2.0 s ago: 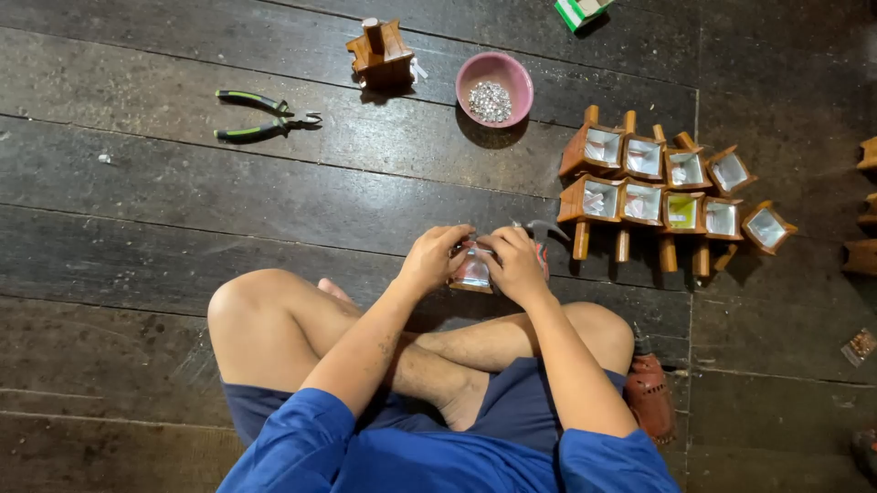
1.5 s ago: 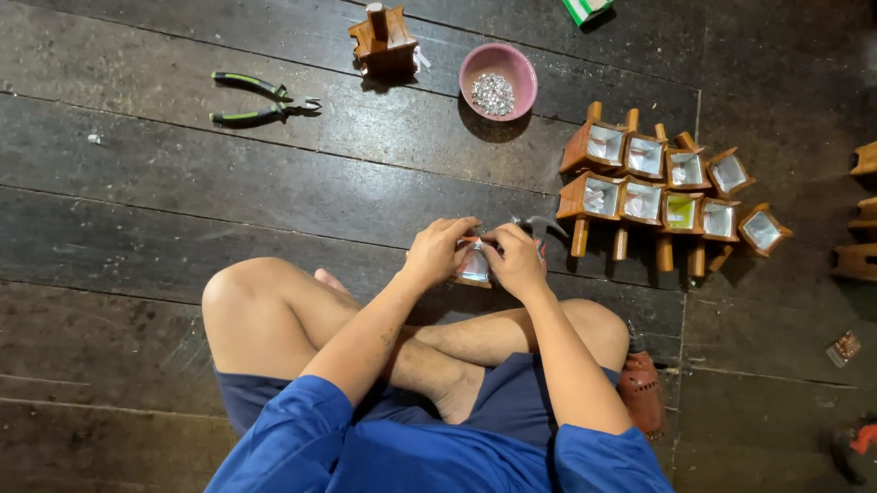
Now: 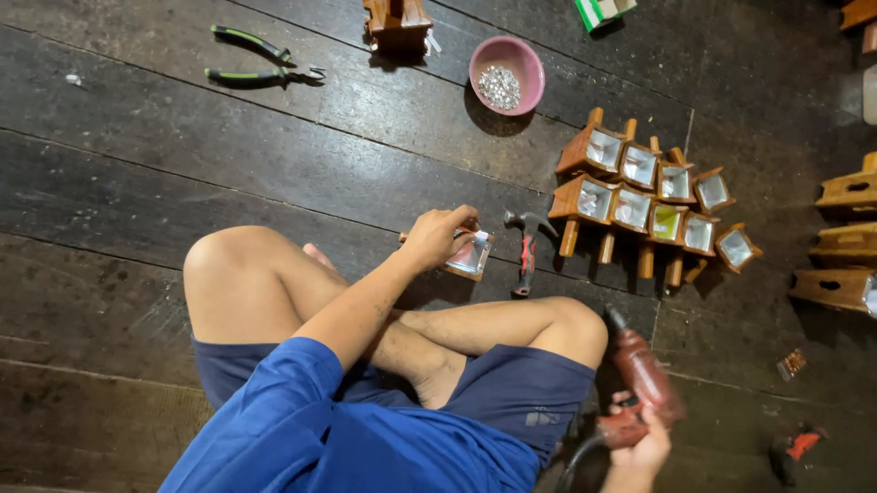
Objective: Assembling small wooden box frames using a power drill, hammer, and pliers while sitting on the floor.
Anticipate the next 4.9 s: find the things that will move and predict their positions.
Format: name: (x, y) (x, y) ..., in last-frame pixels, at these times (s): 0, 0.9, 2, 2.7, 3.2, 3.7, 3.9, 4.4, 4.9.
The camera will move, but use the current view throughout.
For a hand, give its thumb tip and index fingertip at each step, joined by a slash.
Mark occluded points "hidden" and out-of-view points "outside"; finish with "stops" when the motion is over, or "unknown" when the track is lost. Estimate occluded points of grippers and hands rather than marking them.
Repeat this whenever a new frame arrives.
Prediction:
red power drill: (644, 379) (578, 247) (544, 230) (527, 226) (519, 225) (549, 228) (550, 226) (532, 225) (523, 221)
right hand: (647, 412)/(641, 386) (607, 297)/(623, 230) (582, 278)/(586, 215) (567, 277)/(572, 210) (561, 277)/(564, 205) (591, 281)/(603, 214) (594, 277)/(605, 213) (577, 276)/(584, 213) (570, 270)/(576, 211)

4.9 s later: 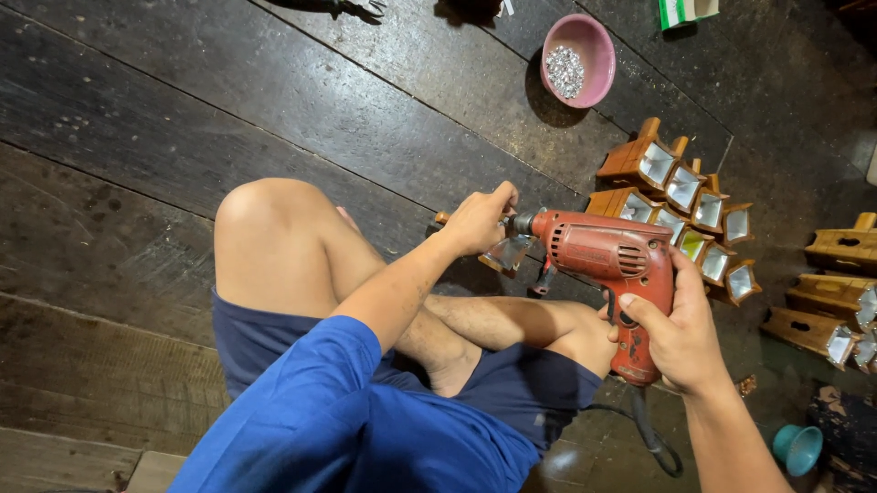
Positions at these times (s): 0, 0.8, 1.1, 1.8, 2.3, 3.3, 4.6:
red power drill: (617, 253) (610, 249) (607, 247) (600, 245) (725, 350) (585, 403) (585, 403)
right hand: (632, 305)/(650, 244) (626, 300)/(646, 239) (624, 300)/(643, 238) (617, 299)/(637, 233) (734, 418)/(761, 362) (618, 408)/(640, 412) (587, 79)/(587, 72)

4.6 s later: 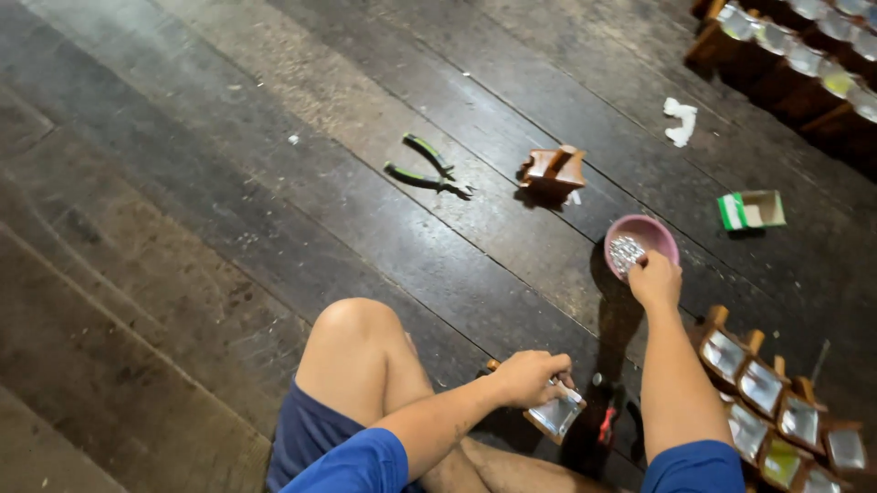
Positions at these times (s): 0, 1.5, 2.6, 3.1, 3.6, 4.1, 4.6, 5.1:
claw hammer with red and black handle: (607, 416) (607, 416) hidden (605, 422) (638, 445) (598, 432) (598, 427) (600, 423)
right hand: (639, 270)/(640, 264) (570, 422)/(572, 405) (589, 389)/(598, 380) (602, 414)/(602, 417) (612, 461)/(649, 427) (587, 445)/(594, 426) stops

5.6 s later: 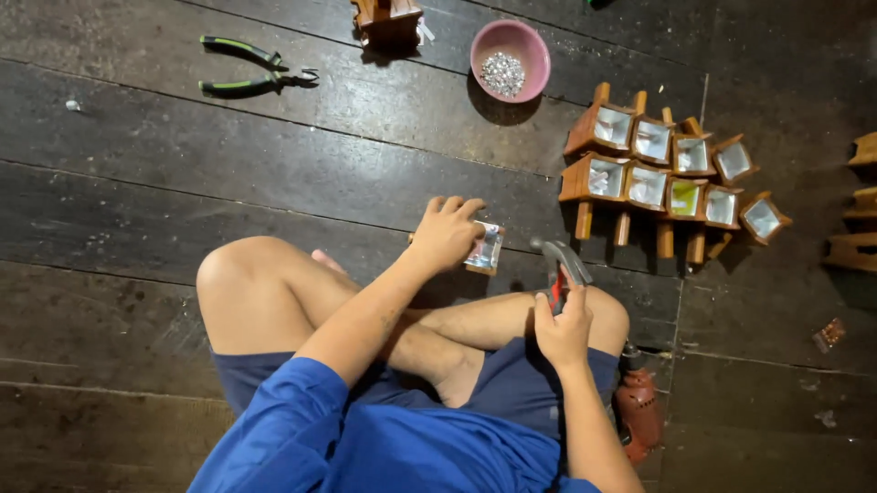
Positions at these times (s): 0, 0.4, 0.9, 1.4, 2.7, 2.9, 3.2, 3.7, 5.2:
claw hammer with red and black handle: (559, 281) (557, 283) (553, 282) (552, 285) (551, 279) (551, 279) (550, 276) (509, 247) (501, 254)
left hand: (473, 244)/(474, 237) (478, 236)/(475, 229) (477, 222)/(472, 206) (475, 222)/(478, 216) (472, 214)/(487, 203) (470, 220)/(484, 190) (460, 231)/(478, 194) (463, 230)/(466, 191) (466, 236)/(463, 206)
right hand: (540, 297)/(565, 264) (536, 300)/(557, 269) (532, 299)/(557, 270) (529, 299)/(553, 267) (529, 296)/(553, 265) (529, 295)/(552, 263) (525, 296)/(553, 259) (495, 268)/(509, 235) (495, 272)/(498, 238)

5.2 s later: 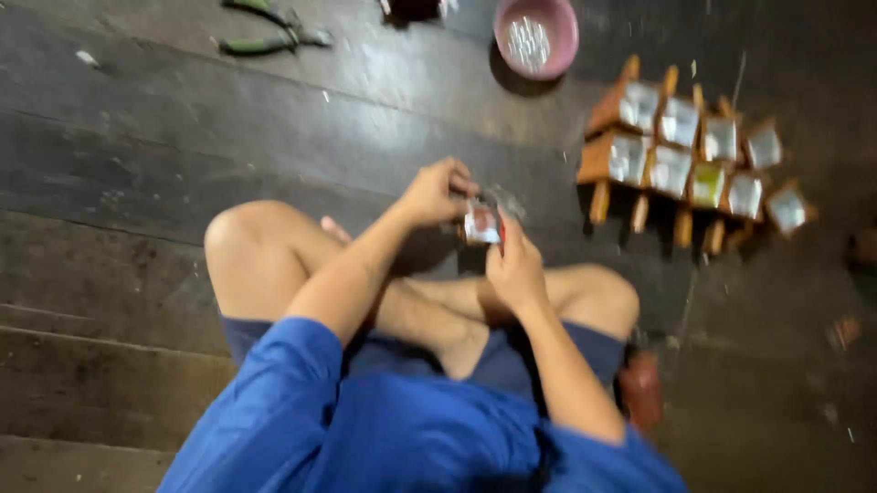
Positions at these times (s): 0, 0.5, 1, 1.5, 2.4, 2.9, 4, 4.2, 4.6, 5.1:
small wooden box with metal lining: (481, 223) (477, 214) (472, 214) (460, 217) (473, 221) stops
claw hammer with red and black handle: (503, 230) (540, 208) (533, 210) stops
left hand: (469, 211)/(467, 181) (465, 200)/(471, 182) (456, 200)/(458, 187) (448, 203)/(441, 199) (465, 214)/(467, 190) (466, 214)/(469, 190) (475, 205)/(491, 177) (477, 203)/(489, 177) (480, 204)/(488, 182) (477, 209)/(478, 183)
right hand: (497, 248)/(501, 214) (537, 202)/(559, 180) (487, 211)/(493, 207) (471, 211)/(471, 210) (484, 201)/(490, 200) (480, 203)/(487, 207) (489, 203)/(499, 185) (491, 203)/(506, 185) (538, 227)/(568, 205) (632, 426)/(613, 430)

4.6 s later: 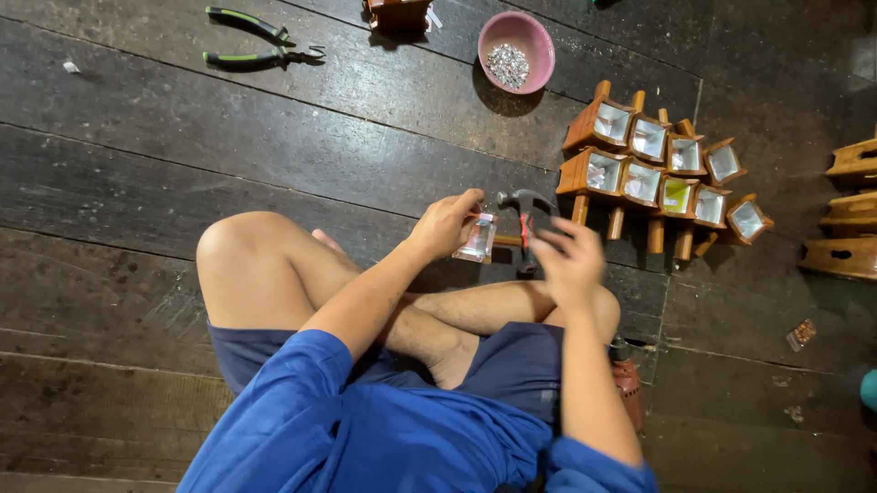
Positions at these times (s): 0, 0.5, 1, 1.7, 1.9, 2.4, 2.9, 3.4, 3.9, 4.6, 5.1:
red power drill: (626, 392) (626, 392) (663, 381) (466, 250) (462, 231) (447, 228) (449, 223) (429, 217) (412, 211) (421, 217) (436, 222)
left hand: (474, 221)/(483, 200) (472, 226)/(474, 201) (469, 227)/(466, 208) (471, 227)/(472, 208) (474, 228)/(472, 208) (480, 228)/(475, 213) (480, 228)/(474, 213) (470, 231)/(471, 210) stops
right hand: (532, 243)/(559, 223) (616, 435)/(598, 439) (672, 417)/(659, 398) (630, 319)/(663, 251) (614, 304)/(643, 233) (596, 283)/(628, 220) (594, 274)/(621, 213) (580, 260)/(575, 188) (565, 259)/(564, 181) (566, 261)/(568, 182) (588, 263)/(599, 192)

